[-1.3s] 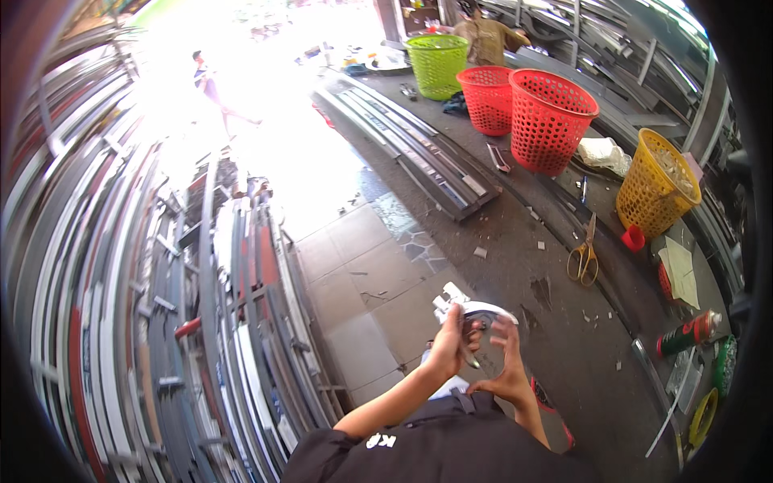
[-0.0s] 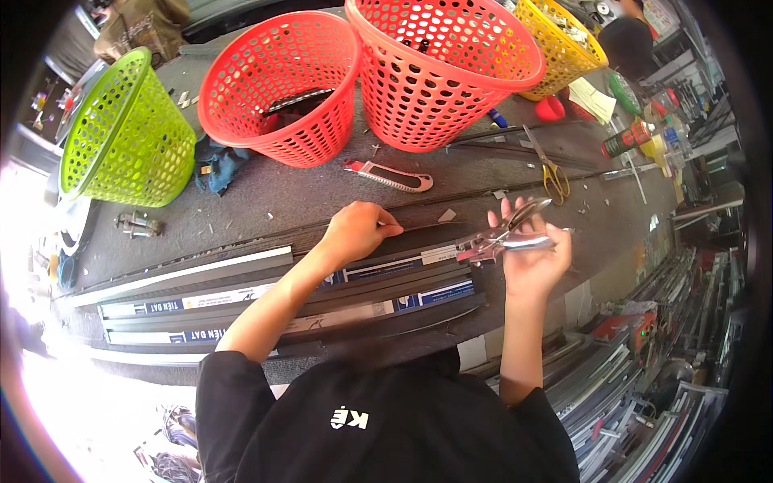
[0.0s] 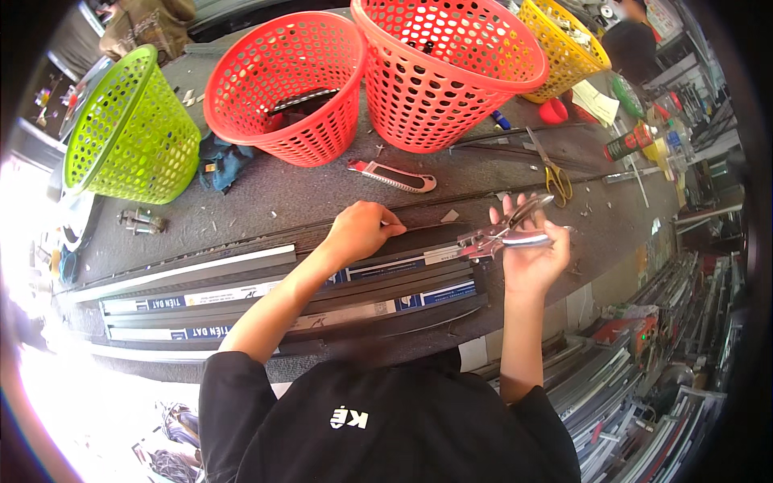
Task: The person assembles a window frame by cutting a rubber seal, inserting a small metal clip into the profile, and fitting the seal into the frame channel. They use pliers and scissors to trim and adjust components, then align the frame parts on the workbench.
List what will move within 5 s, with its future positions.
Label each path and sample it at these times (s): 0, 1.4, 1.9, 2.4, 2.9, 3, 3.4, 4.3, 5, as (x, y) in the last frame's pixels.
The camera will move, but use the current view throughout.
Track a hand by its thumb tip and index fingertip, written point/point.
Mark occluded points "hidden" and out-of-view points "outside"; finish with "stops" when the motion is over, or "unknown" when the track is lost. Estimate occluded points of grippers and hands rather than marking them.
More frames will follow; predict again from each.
silver punch pliers: (501, 235) (445, 179) (441, 183) (439, 229) (434, 286) (434, 284) (472, 207) (433, 177) (435, 173)
gray-edged black mesh strip: (419, 225) (328, 242) (330, 239) (321, 238) (332, 240) (335, 239) (342, 238) (338, 224) (344, 221)
left hand: (402, 230)/(394, 226) (396, 229)/(393, 221) (400, 232)/(396, 226) (397, 230)/(403, 221) (407, 226)/(403, 221) (410, 229)/(405, 221) (415, 229)/(411, 223) (419, 224)/(417, 217) (420, 219)/(417, 213)
right hand: (551, 221)/(533, 193) (443, 163)/(455, 126) (443, 170)/(444, 130) (426, 258)/(422, 207) (423, 298)/(425, 236) (426, 295)/(425, 237) (505, 208)/(506, 125) (421, 135)/(418, 128) (422, 136)/(424, 124)

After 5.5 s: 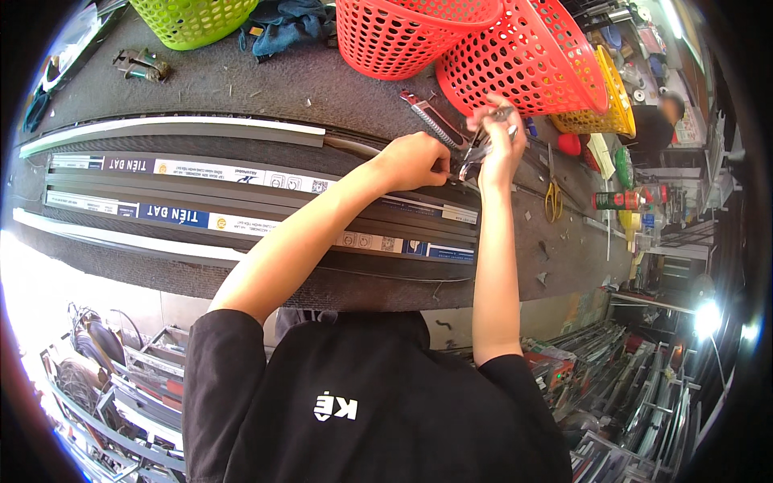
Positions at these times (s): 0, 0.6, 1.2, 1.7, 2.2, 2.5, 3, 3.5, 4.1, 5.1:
silver punch pliers: (476, 150) (539, 211) (518, 239) (509, 240) (462, 338) (414, 342) (420, 343) (419, 339) (408, 343) (519, 223)
gray-edged black mesh strip: (365, 147) (357, 146) (404, 160) stops
gray-edged black mesh strip: (380, 275) (380, 275) (365, 267) (362, 271) (376, 276) (389, 285) (401, 299) (400, 301) (396, 306) (375, 258)
left hand: (442, 177)/(438, 170) (449, 181)/(443, 169) (399, 273)/(386, 276) (391, 275)/(377, 273) (383, 284)/(385, 289) (402, 292)/(403, 298) (410, 305)/(412, 312) (412, 306)/(412, 314) (411, 311)/(411, 316) (411, 283)/(414, 292)
right hand: (488, 118)/(498, 98) (590, 216)/(592, 203) (524, 263)/(537, 239) (512, 268)/(535, 234) (487, 364)/(474, 335) (422, 372)/(421, 345) (414, 364)/(413, 339) (410, 357)/(413, 325) (400, 354)/(402, 336) (514, 255)/(511, 241)

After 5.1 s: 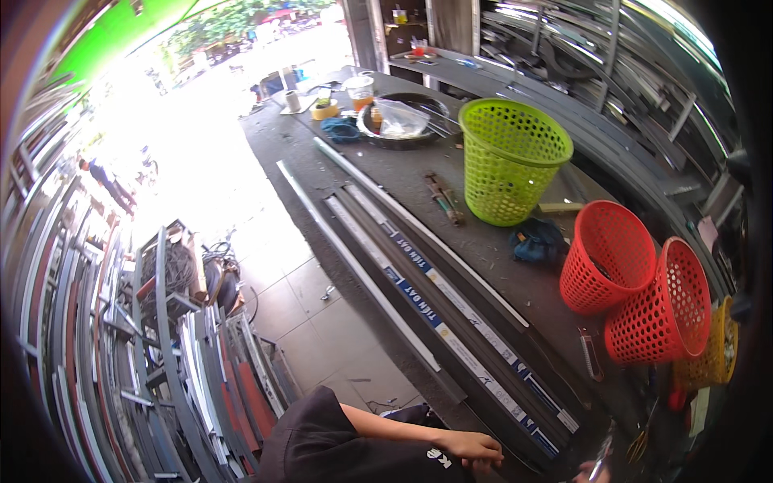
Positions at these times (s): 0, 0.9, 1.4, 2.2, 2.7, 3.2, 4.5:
silver punch pliers: (600, 456) (620, 413) stops
gray-edged black mesh strip: (489, 429) outside hidden hidden hidden hidden hidden

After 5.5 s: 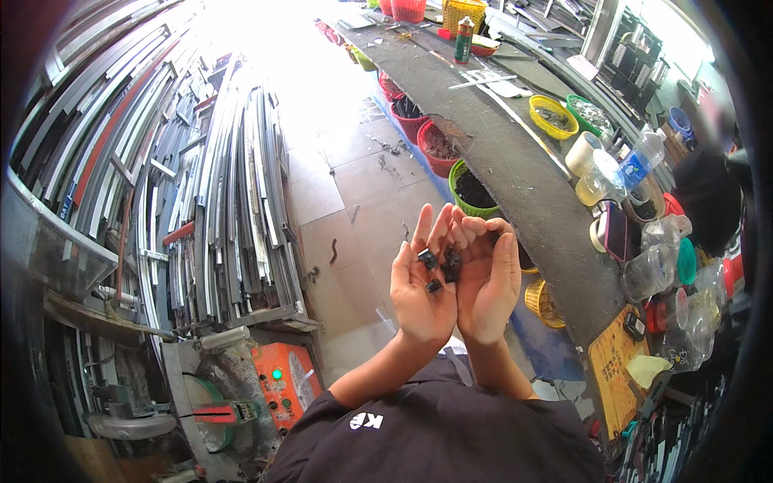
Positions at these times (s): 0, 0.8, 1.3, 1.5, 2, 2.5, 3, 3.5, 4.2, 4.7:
bunch of black plastic clips: (441, 267) hidden hidden hidden (470, 44) (477, 37) (470, 30) (460, 35) hidden hidden
small silver metal clips: hidden hidden hidden hidden (517, 52) (490, 40) (479, 31) (466, 36) hidden hidden
left hand: (403, 243)/(430, 206) (353, 220)/(347, 225) (336, 167)/(333, 169) (336, 126)/(333, 126) (475, 74)/(486, 78) (485, 60)/(499, 63) (481, 53)/(494, 54) (473, 62)/(482, 64) (307, 77)/(298, 82) (298, 77)/(293, 77)
right hand: (510, 238)/(488, 225) (593, 106)/(591, 104) (593, 131)/(602, 131) (608, 132)/(608, 141) (537, 53)/(532, 60) (511, 35)/(504, 45) (508, 29)/(502, 41) (489, 31)/(486, 40) (324, 0)/(327, 8) outside

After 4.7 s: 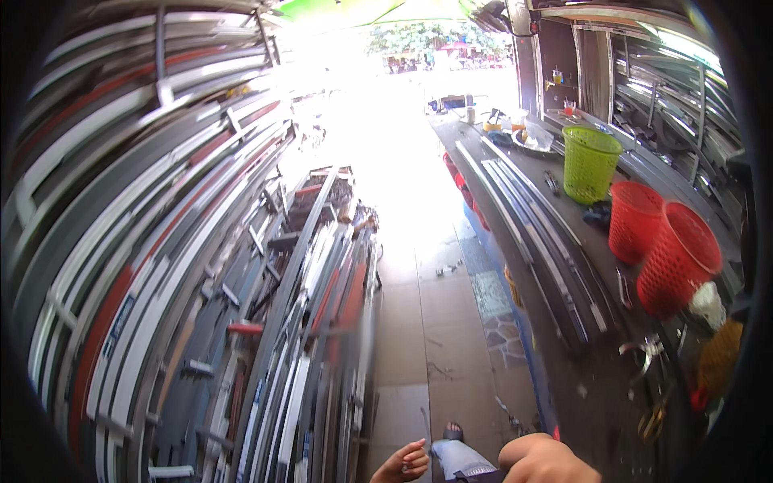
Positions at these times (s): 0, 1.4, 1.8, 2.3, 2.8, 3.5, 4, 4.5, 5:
bunch of black plastic clips: hidden hidden hidden (541, 256) (565, 276) stops
thin gray cord: hidden hidden hidden hidden (602, 360) (578, 405) (488, 450) (460, 391) (537, 404)
left hand: (414, 438)/(400, 456) (514, 185)/(506, 202) (513, 208)/(509, 212) (558, 251)/(545, 256) (579, 287)/(574, 285) outside (408, 304)/(411, 301) (440, 302)/(432, 296) (440, 277)/(429, 276)
right hand: outside (564, 259)/(567, 267) (550, 248)/(546, 258) (586, 357)/(584, 359) (601, 375)/(604, 381) (516, 479)/(518, 461) unknown

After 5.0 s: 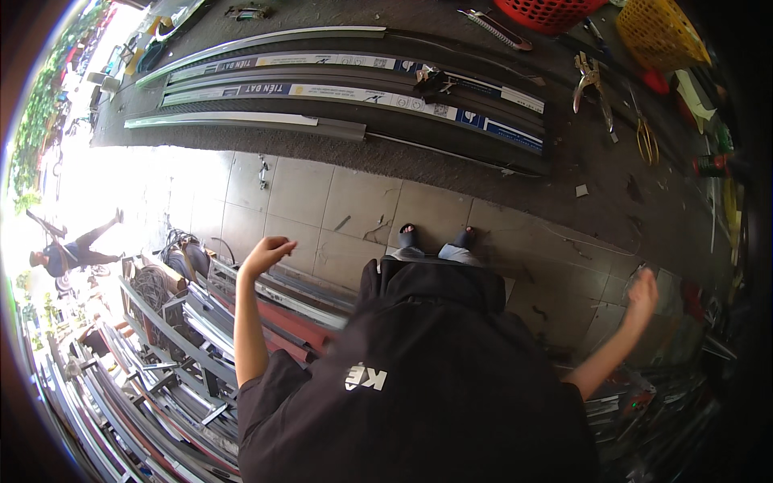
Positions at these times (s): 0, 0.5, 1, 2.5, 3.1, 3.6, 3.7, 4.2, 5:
thin gray cord: (543, 229) (465, 262) (423, 231) (428, 211) (503, 161) (490, 162) (493, 162) (496, 165) (485, 203)
single black plastic clip: hidden hidden hidden hidden (424, 91) (469, 142) (474, 146) (480, 156) (489, 208)
left hand: (295, 241)/(288, 254) (227, 194)/(228, 217) (453, 214)/(442, 225) (384, 160)/(427, 136) (430, 108)/(433, 90) (451, 130)/(463, 131) (455, 133)/(468, 133) (462, 143)/(473, 142) (471, 185)/(475, 174)
right hand: (646, 270)/(639, 272) (697, 314)/(694, 311) (430, 259)/(433, 224) (483, 250)/(488, 246) (511, 174)/(500, 174) (496, 174)/(501, 175) (496, 173)/(502, 174) (499, 177)/(504, 175) (493, 201)/(484, 204)

